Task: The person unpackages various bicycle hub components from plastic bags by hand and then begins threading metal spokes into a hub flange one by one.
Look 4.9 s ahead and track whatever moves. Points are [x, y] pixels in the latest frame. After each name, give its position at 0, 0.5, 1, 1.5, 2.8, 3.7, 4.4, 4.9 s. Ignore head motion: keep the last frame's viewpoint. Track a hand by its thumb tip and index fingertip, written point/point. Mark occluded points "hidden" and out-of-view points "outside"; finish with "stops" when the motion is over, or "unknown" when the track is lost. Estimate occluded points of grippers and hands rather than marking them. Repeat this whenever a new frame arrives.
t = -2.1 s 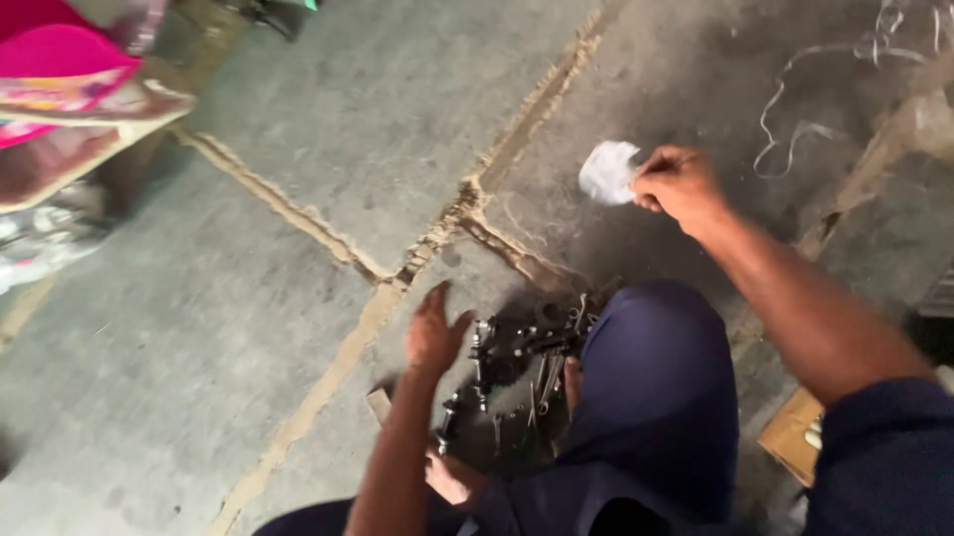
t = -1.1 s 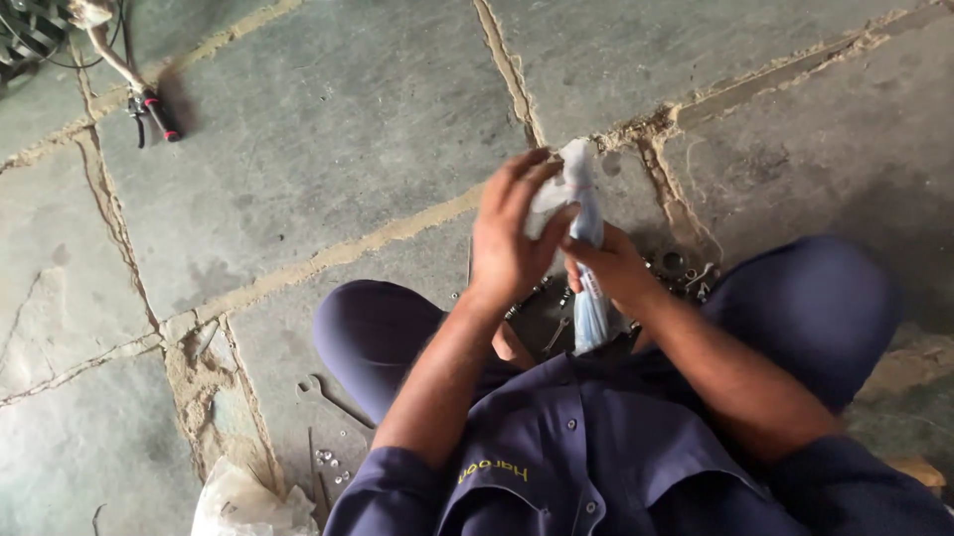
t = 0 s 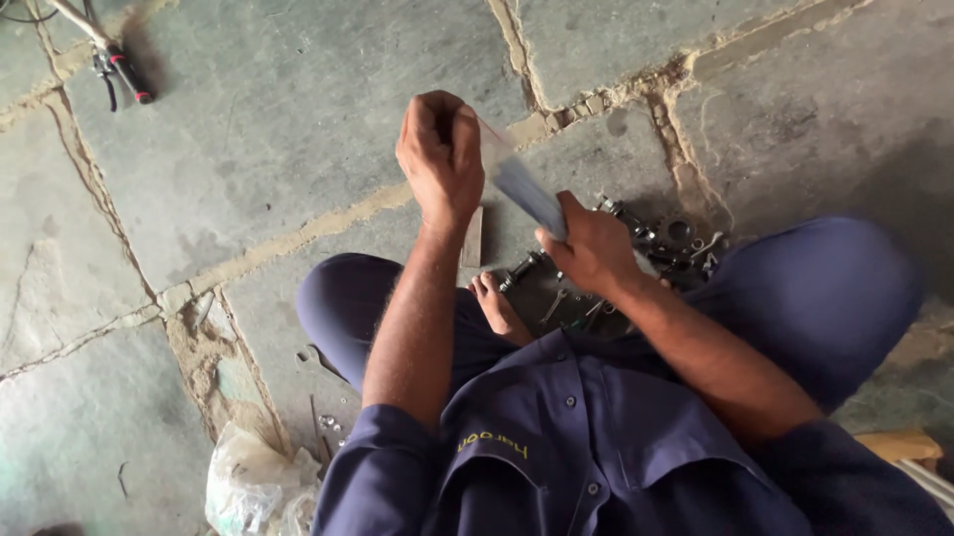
large bundle of metal spokes: [537, 201] [538, 210] [530, 211] [522, 186] [531, 202] [542, 193] [539, 209] [439, 177]
narrow clear plastic spoke sleeve: [519, 182] [510, 166] [502, 148] [499, 141] [573, 156] [604, 175] [590, 169] [533, 146]
left hand: [460, 108]/[453, 109] [401, 117]/[399, 111] [536, 167]/[531, 158] [468, 148]/[474, 125] [559, 217]/[528, 164] [582, 281]/[589, 255] [575, 205]/[558, 205] [430, 123]/[459, 150]
right hand: [538, 234]/[557, 206] [534, 239]/[553, 212] [528, 253]/[528, 237] [529, 236]/[539, 210] [527, 234]/[524, 224] [532, 229]/[535, 202] [520, 232]/[511, 202] [545, 215]/[546, 202]

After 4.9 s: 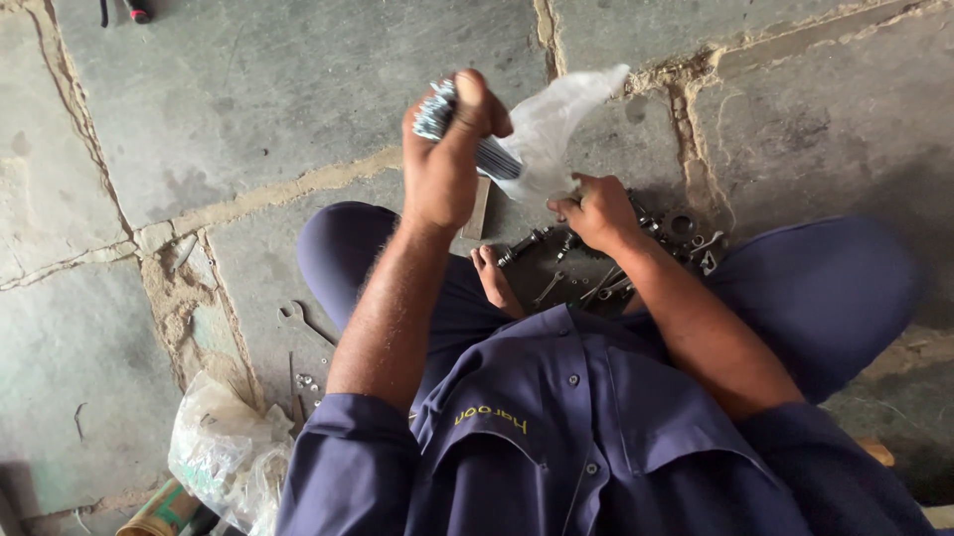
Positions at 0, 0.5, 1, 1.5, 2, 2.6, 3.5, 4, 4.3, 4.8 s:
large bundle of metal spokes: [470, 140] [451, 136] [427, 136] [390, 140] [425, 134] [728, 91] [687, 33] [686, 55] [666, 66] [683, 86]
narrow clear plastic spoke sleeve: [552, 134] [551, 144] [546, 176] [580, 165] [583, 195] [563, 289] [563, 289] [563, 289] [563, 289] [528, 268]
left hand: [471, 81]/[492, 116] [397, 74]/[428, 129] [352, 80]/[394, 134] [255, 101]/[319, 135] [290, 123]/[349, 147] [530, 131]/[575, 148] [566, 163]/[567, 166] [562, 145]/[564, 150] [536, 141]/[537, 141] [525, 151]/[514, 142]
right hand: [554, 205]/[557, 192] [548, 240]/[541, 164] [564, 183]/[558, 186] [546, 196]/[552, 184] [547, 224]/[566, 204] [711, 107]/[672, 123] [645, 107]/[678, 104] [654, 112]/[704, 75] [636, 131]/[669, 95] [553, 282]/[553, 276]

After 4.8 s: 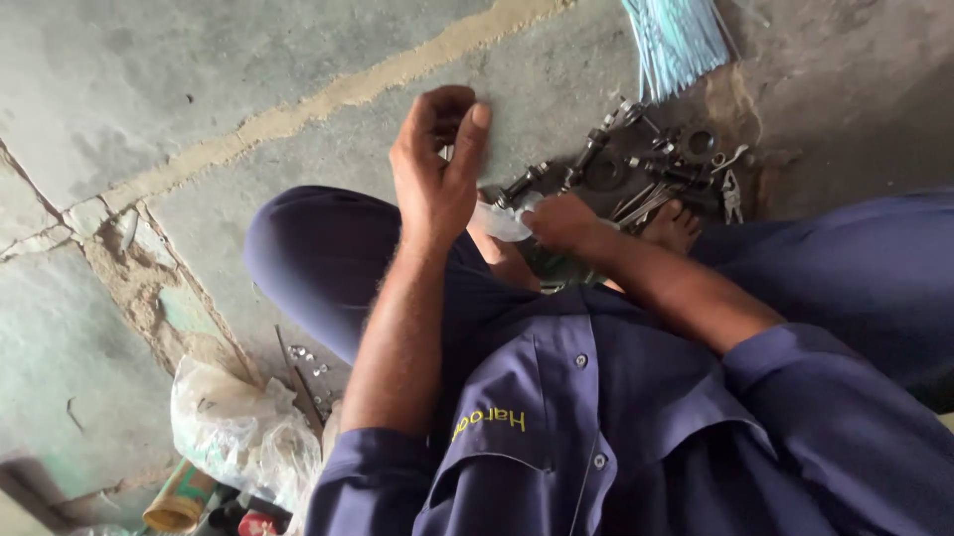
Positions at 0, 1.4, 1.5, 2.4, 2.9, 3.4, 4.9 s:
narrow clear plastic spoke sleeve: [502, 220] [546, 120] [537, 128] [321, 267] [253, 418] hidden hidden
large crumpled plastic bag: [243, 432] [243, 432] [243, 432] [243, 432] [243, 432] [242, 423] [553, 166]
small clear packet of metal parts: hidden hidden hidden hidden [667, 148] hidden [727, 163]
left hand: [482, 111]/[468, 97] [532, 110]/[547, 105] [509, 94]/[522, 92] [349, 302]/[327, 300] [267, 392]/[237, 414] [275, 434]/[241, 449] [507, 237]/[516, 224]
right hand: [531, 231]/[531, 223] [615, 65]/[549, 91] [591, 72]/[543, 94] [613, 119]/[643, 90] [661, 103]/[682, 103] [691, 78]/[741, 37] [516, 170]/[517, 158]

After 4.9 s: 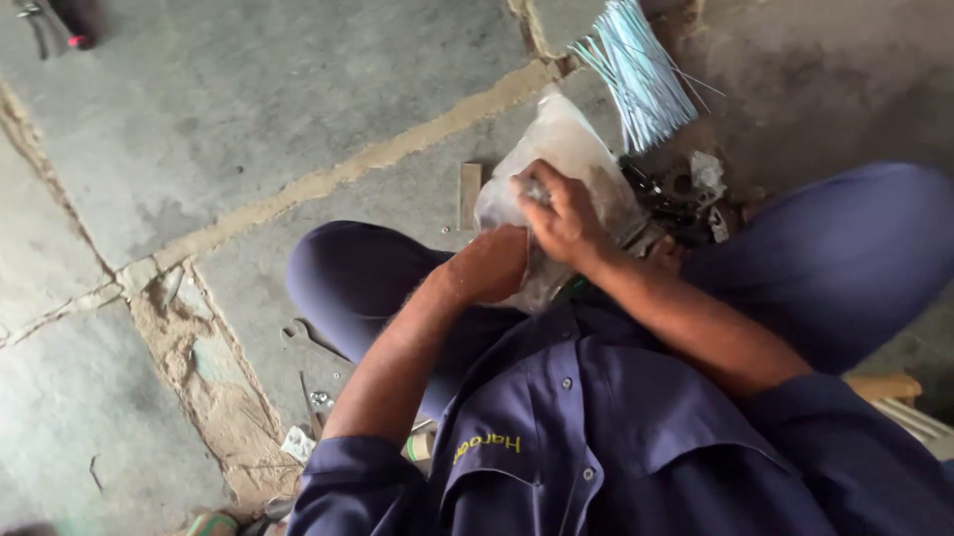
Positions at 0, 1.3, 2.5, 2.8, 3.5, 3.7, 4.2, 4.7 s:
large crumpled plastic bag: [555, 186] [422, 170] [242, 345] [283, 354] stops
small clear packet of metal parts: [707, 174] [707, 174] [693, 195] [749, 202] [746, 172] stops
black bicycle hub: hidden hidden hidden hidden [467, 174] [463, 164] [469, 156] [474, 148]
left hand: [518, 257]/[526, 246] [395, 175]/[379, 129] [229, 345]/[216, 337] [232, 345]/[221, 338] [476, 155]/[473, 138] [460, 139]/[465, 137] [475, 129]/[473, 116] [484, 121]/[488, 108]
right hand: [522, 190]/[522, 181] [442, 195]/[442, 188] [689, 199]/[696, 184] [677, 190]/[691, 173] [580, 113]/[587, 107] [631, 82]/[641, 61] [655, 97]/[666, 84] [724, 71]/[716, 70]

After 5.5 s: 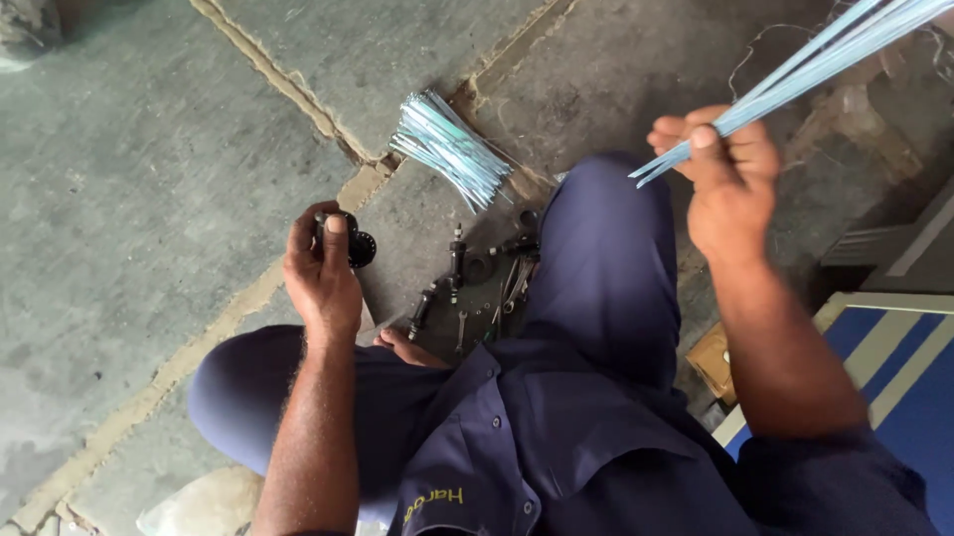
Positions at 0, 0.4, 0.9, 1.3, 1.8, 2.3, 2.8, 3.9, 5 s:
black bicycle hub: [344, 241] [351, 244] [347, 241] [361, 235] [363, 234] [365, 231] [344, 234] [307, 237] [315, 236]
small handful of metal spokes: [790, 86] [717, 106] [598, 184] [548, 194] [510, 167] [467, 197] [461, 182] [470, 193] [405, 227]
left hand: [335, 217]/[335, 206] [347, 223]/[336, 206] [352, 226]/[344, 208] [368, 229]/[364, 207] [373, 229]/[366, 207] [371, 227]/[367, 203] [341, 222]/[337, 199] [297, 222]/[303, 200] [308, 222]/[311, 198]
right hand: [699, 126]/[694, 114] [636, 141]/[622, 149] [523, 185]/[509, 182] [463, 192]/[445, 191] [433, 170]/[420, 181] [390, 196]/[394, 195] [399, 187]/[392, 189] [409, 206]/[413, 212] [340, 228]/[350, 223]

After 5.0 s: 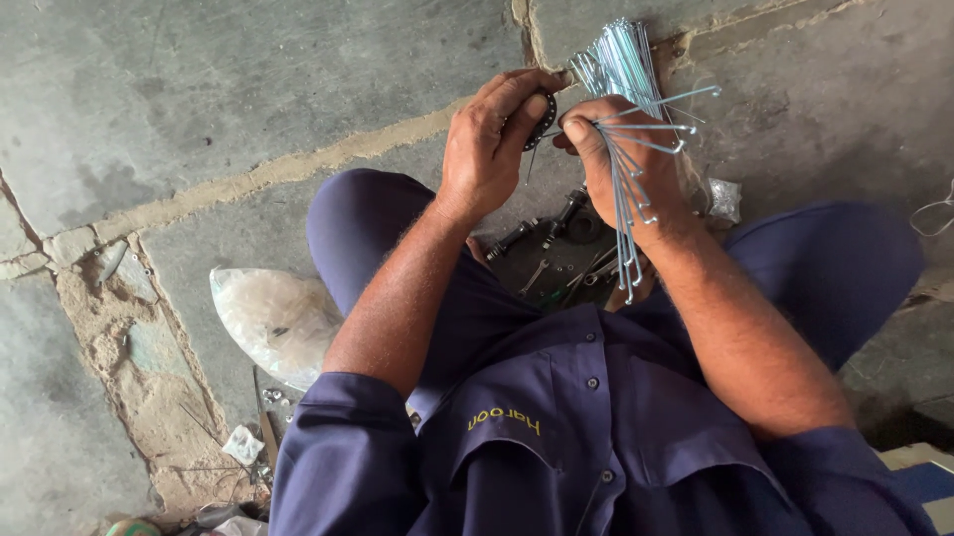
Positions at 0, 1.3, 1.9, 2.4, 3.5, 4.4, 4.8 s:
black bicycle hub: [534, 118] [545, 124] [547, 126] [555, 130] [563, 138] stops
small handful of metal spokes: [629, 161] [679, 145] [706, 154] [679, 149] [753, 130] [706, 131] [765, 127]
left hand: [540, 100]/[555, 77] [554, 107]/[562, 84] [554, 105]/[566, 85] [561, 112]/[574, 92] [569, 118]/[584, 99] [567, 120]/[583, 106] [559, 115]/[576, 97]
right hand: [572, 123]/[572, 125] [617, 96]/[596, 100] [646, 89]/[627, 91] [624, 90]/[617, 88] [672, 90]/[634, 97] [637, 92]/[627, 102] [666, 112]/[647, 112]

